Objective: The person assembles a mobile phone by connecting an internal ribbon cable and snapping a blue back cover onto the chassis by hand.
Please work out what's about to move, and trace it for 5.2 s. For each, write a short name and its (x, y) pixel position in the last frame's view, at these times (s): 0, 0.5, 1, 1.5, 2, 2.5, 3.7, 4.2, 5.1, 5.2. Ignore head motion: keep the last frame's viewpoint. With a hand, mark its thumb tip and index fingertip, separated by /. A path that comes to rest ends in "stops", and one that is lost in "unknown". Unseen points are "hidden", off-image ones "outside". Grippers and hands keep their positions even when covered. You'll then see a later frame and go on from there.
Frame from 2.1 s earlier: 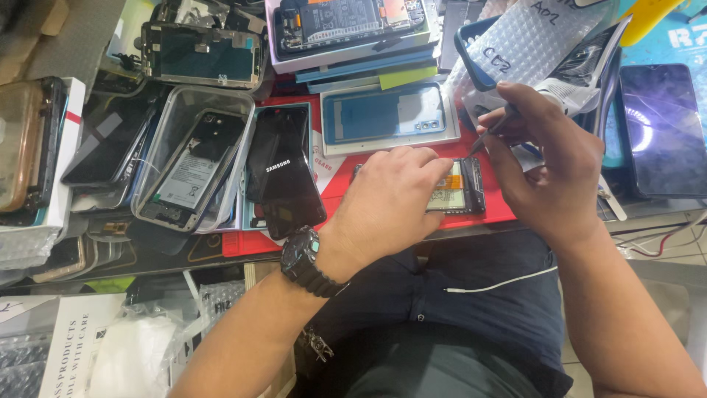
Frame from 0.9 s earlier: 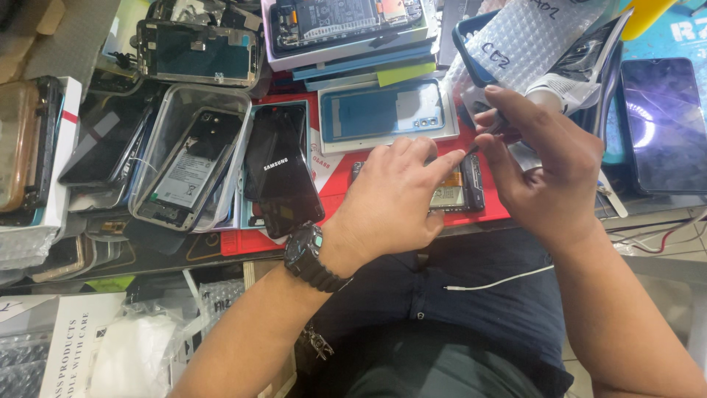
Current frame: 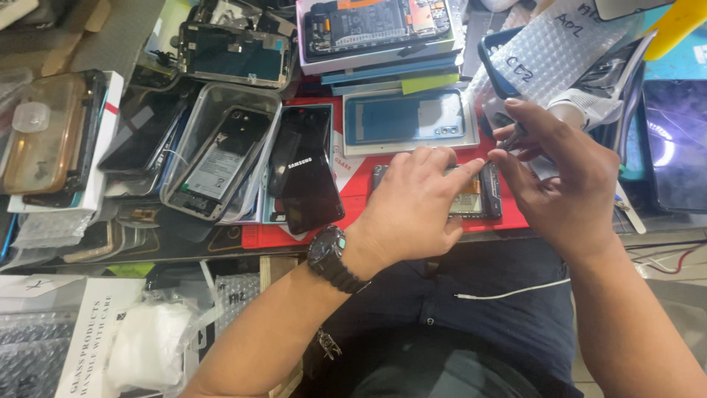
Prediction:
opened phone chassis with orange ribbon cable: (457, 197) (458, 196) (458, 193) (438, 188) stops
precision screwdriver: (507, 142) (542, 141) outside outside outside outside (442, 134) (471, 123) (481, 123) (487, 120)
blue phone back cover: (405, 118) (405, 118) (405, 118) (405, 118) (405, 118) (405, 118) (398, 117) (410, 102) (414, 94) (418, 89)
left hand: (455, 222)/(478, 160) (454, 221)/(477, 161) (448, 219)/(473, 160) (449, 208)/(461, 155) (476, 287)/(465, 276) (460, 285)/(454, 276) (417, 311)/(413, 301) (417, 307)/(412, 300) (419, 307)/(415, 300) (423, 311)/(418, 303)
right hand: (491, 150)/(514, 102) (521, 145)/(567, 99) outside outside outside (669, 166)/(675, 149) (460, 140)/(461, 136) (479, 121)/(479, 111) (485, 122)/(479, 114) (492, 118)/(486, 112)

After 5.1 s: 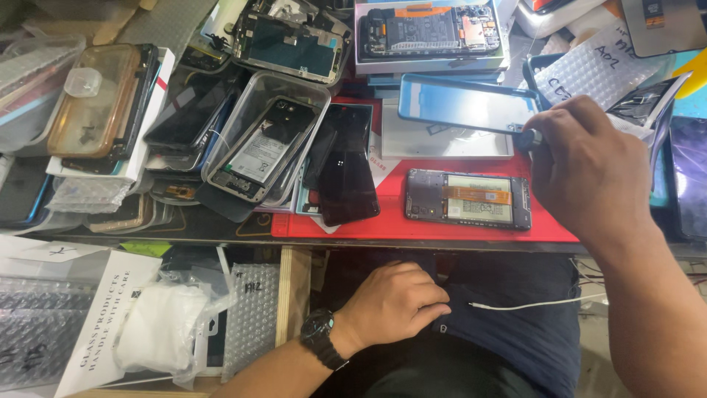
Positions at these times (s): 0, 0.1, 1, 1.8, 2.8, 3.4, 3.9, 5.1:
precision screwdriver: (530, 139) (537, 136) (574, 122) (577, 125) (529, 127) (543, 131) (495, 162) (534, 223)
blue phone back cover: (468, 105) (475, 101) (520, 82) (522, 83) (481, 98) (493, 101) (459, 138) (457, 138)
left hand: (446, 313)/(441, 305) (451, 316)/(447, 308) (495, 113)/(481, 106) (426, 102)/(428, 100) (446, 131)/(448, 115) (435, 127)/(431, 117) (416, 186)/(414, 182) (431, 209)/(415, 157)
right hand: (534, 139)/(530, 130) (542, 135)/(537, 129) (572, 129)/(589, 116) (573, 129)/(591, 121) (537, 133)/(541, 120) (547, 140)/(557, 124) (511, 163)/(509, 155) (511, 227)/(510, 177)

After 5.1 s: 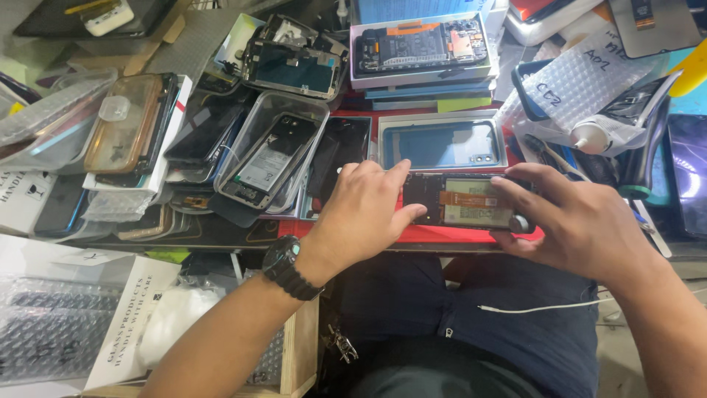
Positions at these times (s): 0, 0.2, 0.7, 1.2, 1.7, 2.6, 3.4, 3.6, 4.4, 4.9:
opened phone chassis with orange ribbon cable: (464, 201) (468, 204) (474, 204) (479, 208) (481, 208) (498, 205) (502, 220) (503, 224) (492, 232) (491, 229)
precision screwdriver: (519, 223) (530, 246) (539, 256) (551, 261) (554, 259) (594, 241) (601, 233) (604, 231) (601, 210) (587, 197)
left hand: (422, 212)/(406, 164) (435, 204)/(418, 166) (441, 203)/(428, 164) (444, 207)/(434, 171) (442, 206)/(432, 173) (459, 219)/(458, 171) (444, 223)/(444, 195) (438, 222)/(441, 200) (438, 212)/(434, 201) (439, 206)/(438, 182)
right hand: (499, 228)/(494, 180) (503, 229)/(510, 187) (501, 231)/(525, 189) (503, 238)/(529, 192) (507, 238)/(531, 192) (544, 219)/(547, 199) (537, 227)/(540, 207) (538, 229)/(543, 209) (532, 231)/(534, 215) (533, 220)/(528, 210)

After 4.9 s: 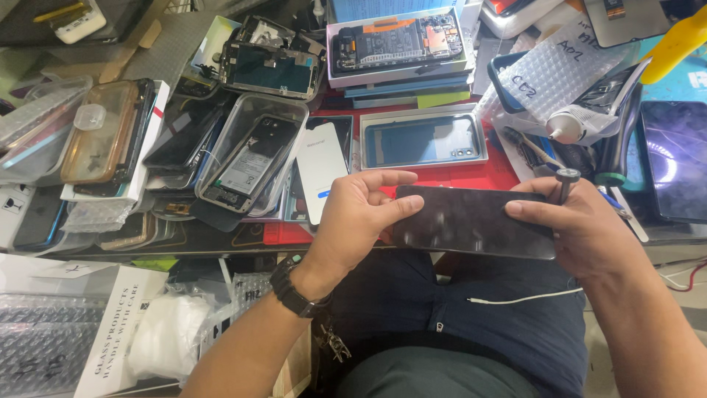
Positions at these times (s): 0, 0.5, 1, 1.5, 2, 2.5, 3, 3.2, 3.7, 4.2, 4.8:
opened phone chassis with orange ribbon cable: (473, 222) (481, 205) (481, 173) (564, 152) (629, 175) (670, 187) (643, 185) (619, 186) (453, 206) (445, 205) (445, 205)
precision screwdriver: (564, 186) (568, 174) (578, 200) (687, 215) outside outside outside outside (530, 255) (510, 232) (499, 232)
left hand: (419, 203)/(418, 178) (421, 184)/(423, 172) (408, 172)/(397, 152) (434, 182)/(430, 187) (471, 177)/(483, 164) (620, 203)/(610, 190) (626, 211)/(624, 201) (601, 236)/(616, 212) (400, 237)/(394, 218) (396, 240)/(401, 228) (420, 257)/(405, 206)
right hand: (513, 210)/(509, 201) (525, 186)/(520, 178) (525, 185)/(530, 167) (605, 180)/(616, 172) (688, 211)/(704, 207) outside (704, 214)/outside (659, 207)/(676, 199) (500, 228)/(480, 213) (512, 243)/(479, 211) (503, 240)/(475, 207)

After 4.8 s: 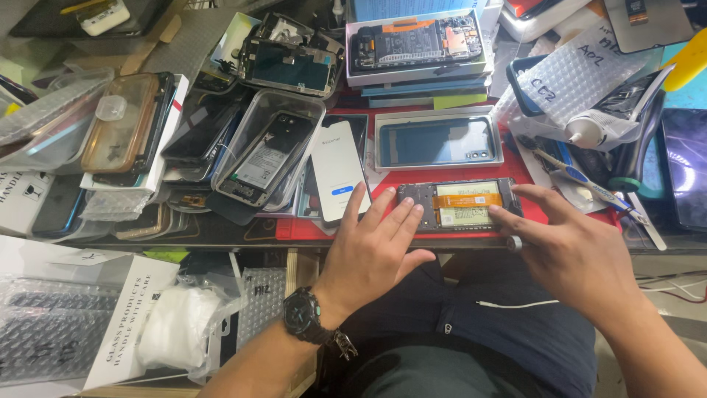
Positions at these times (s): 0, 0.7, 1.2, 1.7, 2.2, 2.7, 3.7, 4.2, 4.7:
precision screwdriver: (513, 234) (629, 224) (678, 195) (658, 178) (658, 169) outside outside hidden hidden
left hand: (432, 256)/(418, 205) (438, 293)/(436, 211) (470, 250)/(445, 218) (548, 152)/(577, 98) (538, 130)/(562, 85) (544, 128)/(556, 101) (524, 273)/(504, 240) (572, 311)/(535, 287) (611, 317)/(596, 293)
right hand: (516, 242)/(489, 208) (616, 236)/(620, 218) (670, 196)/(676, 193) (646, 164)/(659, 141) (639, 164)/(653, 129) outside outside outside unknown

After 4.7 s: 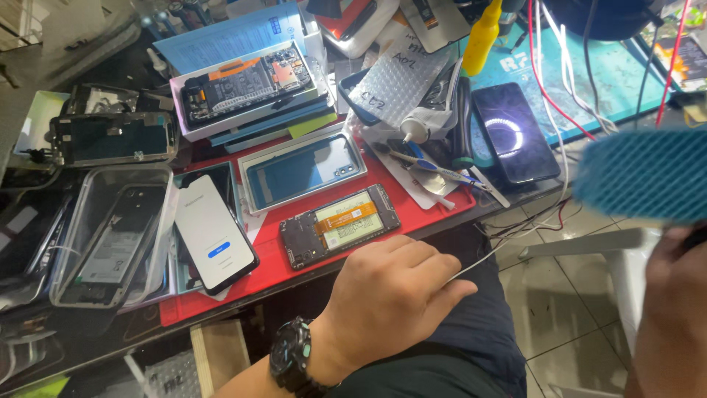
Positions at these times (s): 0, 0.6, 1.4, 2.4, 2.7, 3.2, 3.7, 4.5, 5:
precision screwdriver: hidden (528, 297) (478, 334) (487, 342) (474, 353) (467, 378) (502, 358) (496, 351) (484, 359)
blue honeycomb screw tray: (556, 161) (426, 302) (410, 324) (408, 326) (409, 332) (406, 341) (402, 337) (400, 337) (405, 344)
left hand: (466, 291)/(449, 275) (415, 330)/(407, 274) (399, 347)/(395, 292) (396, 350)/(394, 297) (396, 356)/(407, 329) (401, 347)/(403, 332) (397, 341)/(399, 325) (395, 341)/(398, 322) (410, 357)/(406, 335)

